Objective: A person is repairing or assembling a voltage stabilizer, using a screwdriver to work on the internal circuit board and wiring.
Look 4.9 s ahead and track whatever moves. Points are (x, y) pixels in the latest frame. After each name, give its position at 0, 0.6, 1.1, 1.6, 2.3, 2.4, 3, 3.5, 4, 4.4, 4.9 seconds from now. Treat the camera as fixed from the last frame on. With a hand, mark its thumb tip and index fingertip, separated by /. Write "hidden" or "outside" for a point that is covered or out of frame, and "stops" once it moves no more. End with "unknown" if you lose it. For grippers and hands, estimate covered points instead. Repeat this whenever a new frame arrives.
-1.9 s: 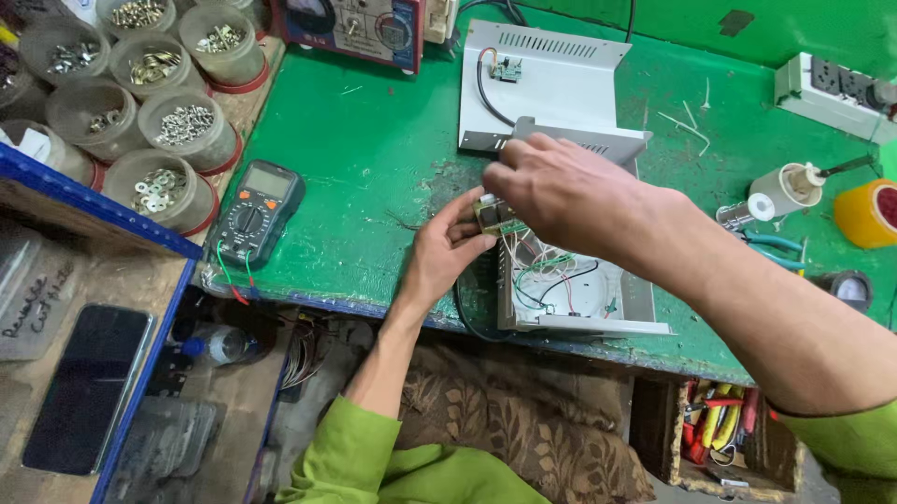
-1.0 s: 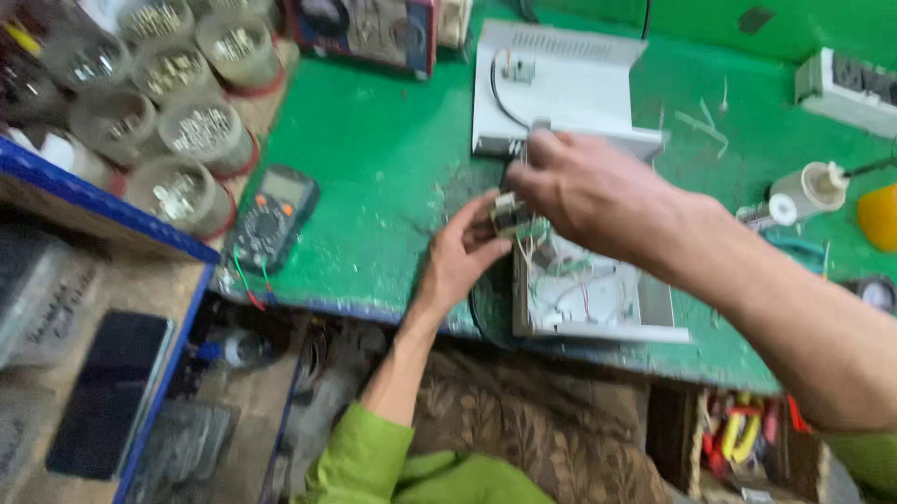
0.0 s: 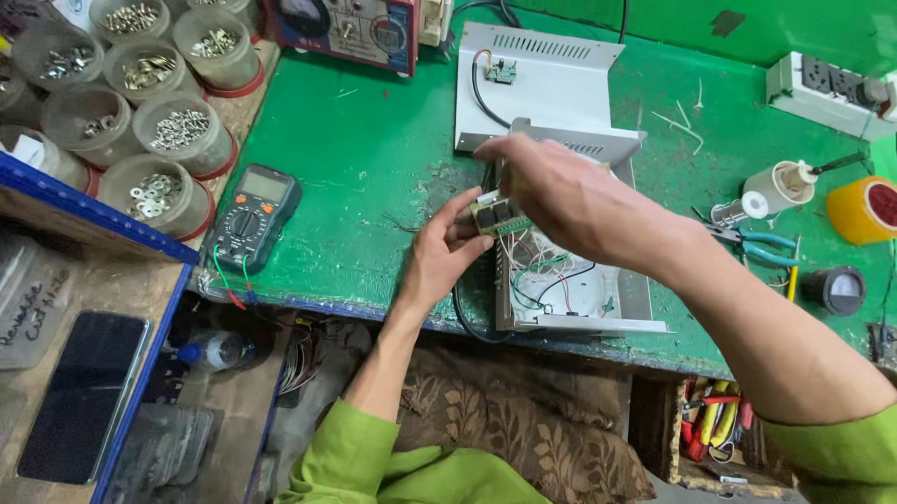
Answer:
yellow-handled screwdriver: (506, 179) hidden hidden (603, 194) (601, 241) (600, 247) (611, 246) (619, 241) (621, 241) (619, 234) (618, 233)
gray circuit board with black relays: hidden hidden (537, 200) (570, 212) (569, 210) (567, 209) (565, 211) (568, 214) stops
left hand: (489, 242)/(475, 191) (517, 255)/(499, 248) (519, 252)/(500, 246) (544, 237)/(533, 234) (531, 248)/(534, 243) (531, 261)/(532, 254) (525, 270)/(523, 265) (524, 267)/(526, 261) (544, 239)/(546, 233) stops
right hand: (518, 188)/(490, 156) (532, 226)/(518, 182) (530, 224)/(516, 184) (573, 211)/(578, 195) (562, 253)/(555, 233) (569, 253)/(570, 228) (578, 246)/(580, 230) (584, 241)/(588, 218) (588, 240)/(591, 214) stops

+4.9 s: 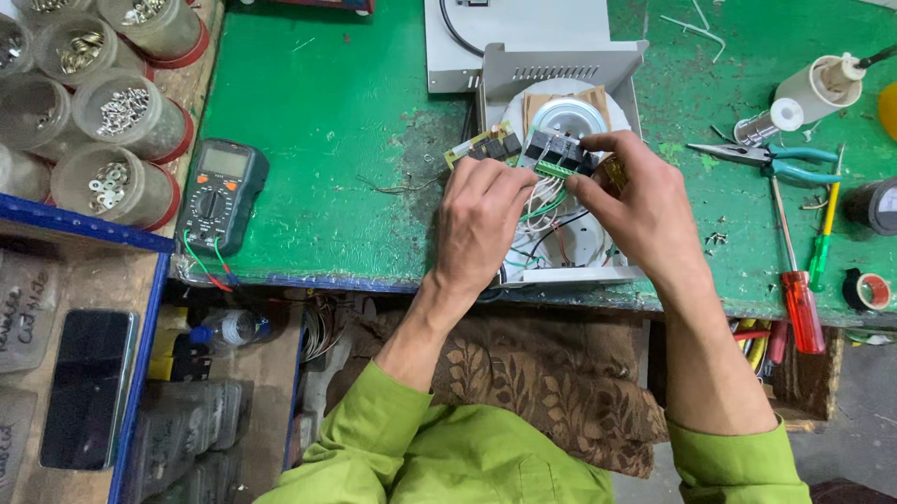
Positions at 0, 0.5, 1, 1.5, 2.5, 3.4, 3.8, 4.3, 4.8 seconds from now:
yellow-handled screwdriver: (612, 171) (610, 172) (614, 172) (613, 171) (612, 170) (616, 153) (611, 161) (622, 151) (619, 149)
left hand: (530, 185)/(533, 176) (526, 192)/(547, 183) (519, 199)/(514, 196) (534, 178)/(536, 173) (540, 189)/(540, 186) (537, 196)/(524, 200) stops
right hand: (572, 186)/(584, 148) (574, 187)/(583, 147) (579, 187)/(586, 142) (572, 211)/(548, 193) (567, 172)/(561, 178) (577, 156)/(579, 129) (575, 177)/(576, 135) (578, 190)/(579, 143) (572, 193)/(577, 145)

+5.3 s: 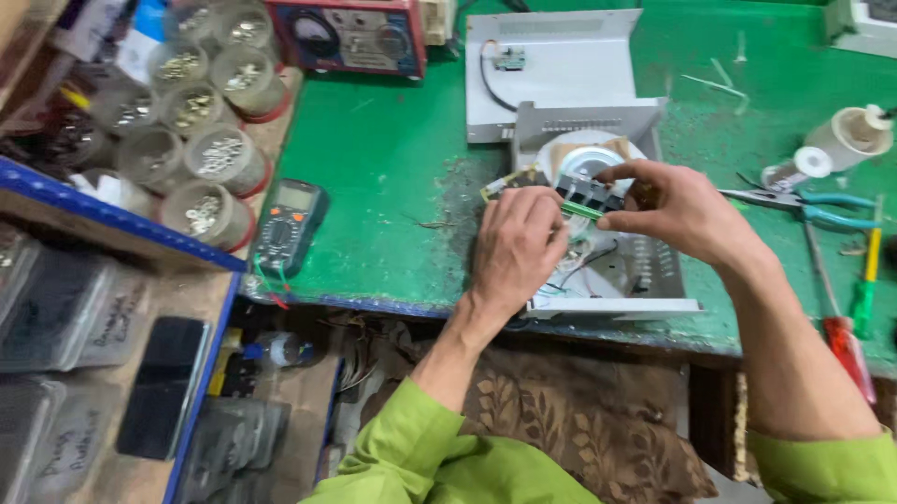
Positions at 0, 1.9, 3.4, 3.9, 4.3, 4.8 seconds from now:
yellow-handled screwdriver: hidden (820, 253) hidden hidden (605, 159) (594, 165)
right hand: (602, 225)/(595, 184) (862, 222)/(851, 186) (571, 175)/(619, 158) (582, 186)/(610, 152) (590, 185)/(613, 154) (582, 178)/(605, 148)

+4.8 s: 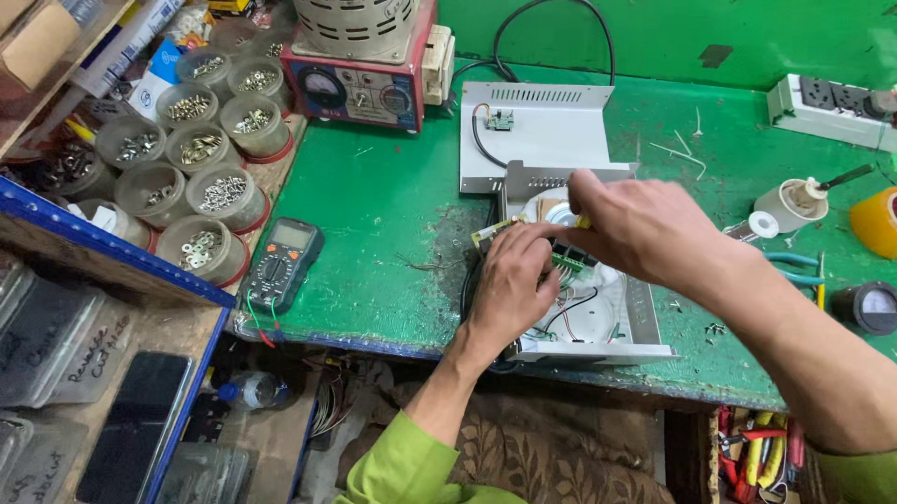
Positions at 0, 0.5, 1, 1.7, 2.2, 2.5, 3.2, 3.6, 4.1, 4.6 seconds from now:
yellow-handled screwdriver: (582, 223) (595, 219) (595, 219) (671, 241) (632, 273) (634, 273) (635, 283) (636, 283) (632, 285) (625, 282)
left hand: (554, 272)/(541, 272) (556, 272)/(542, 274) (556, 271)/(543, 272) (555, 267)/(552, 272) (555, 269)/(545, 272) (542, 266)/(536, 267) (495, 254)/(477, 225) (497, 258)/(478, 225) stops
right hand: (571, 234)/(591, 209) (585, 234)/(585, 206) (579, 237)/(582, 202) (690, 222)/(665, 175) (638, 259)/(653, 219) (640, 263)/(655, 223) (640, 269)/(648, 232) (638, 271)/(648, 234) (636, 274)/(647, 246) (634, 273)/(653, 268)

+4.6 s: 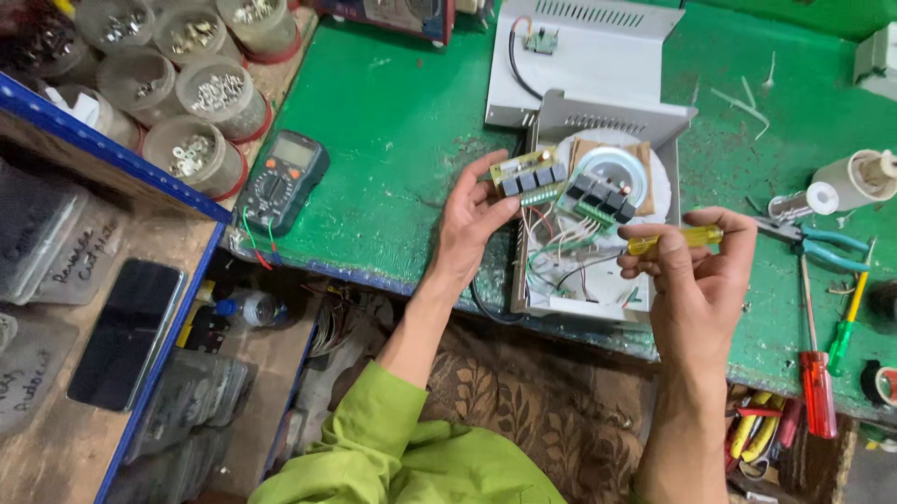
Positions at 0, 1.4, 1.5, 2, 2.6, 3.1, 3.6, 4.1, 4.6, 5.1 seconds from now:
yellow-handled screwdriver: (659, 242) (686, 253) (666, 247) (584, 220) (545, 227) (547, 225) (747, 172) (551, 181) (553, 175) (537, 185)
yellowish relay circuit board: (530, 176) (516, 175) (513, 176) (513, 176) (518, 178) (522, 177) (518, 177) (516, 182) stops
right hand: (672, 233)/(695, 229) (703, 221)/(693, 201) (711, 215)/(695, 193) (548, 228)/(554, 201) (534, 246)/(534, 217) (531, 239)/(531, 216) (770, 127)/(732, 114) (557, 189)/(550, 164) (550, 185)/(553, 161) (533, 193)/(549, 184)

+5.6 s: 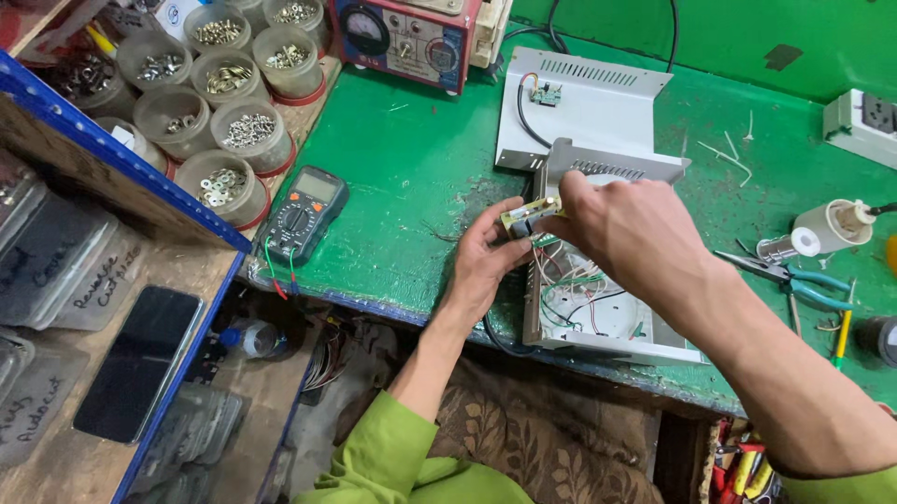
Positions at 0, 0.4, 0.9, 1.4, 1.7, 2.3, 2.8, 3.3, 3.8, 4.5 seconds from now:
right hand: (542, 222)/(589, 210) (545, 227)/(569, 209) (547, 222)/(558, 200) (544, 223)/(543, 195) (556, 220)/(551, 181) (546, 221)/(571, 216) (536, 211)/(569, 210) (544, 220)/(540, 219) (530, 222)/(563, 207) (538, 217)/(518, 190)

